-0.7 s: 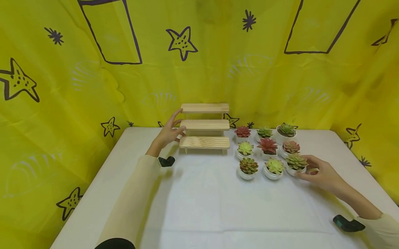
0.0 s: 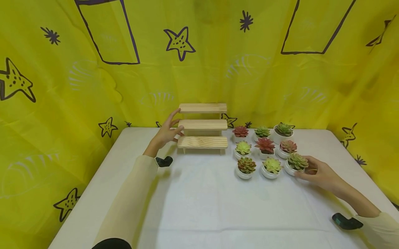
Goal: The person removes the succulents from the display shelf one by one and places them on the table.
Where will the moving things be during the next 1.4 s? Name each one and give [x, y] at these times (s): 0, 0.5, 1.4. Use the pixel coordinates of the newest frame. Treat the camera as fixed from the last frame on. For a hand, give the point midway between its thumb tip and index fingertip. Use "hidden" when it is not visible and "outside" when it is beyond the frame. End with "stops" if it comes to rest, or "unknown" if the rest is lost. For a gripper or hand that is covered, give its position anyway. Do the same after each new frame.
right hand: [299, 167] [299, 167] [307, 150]

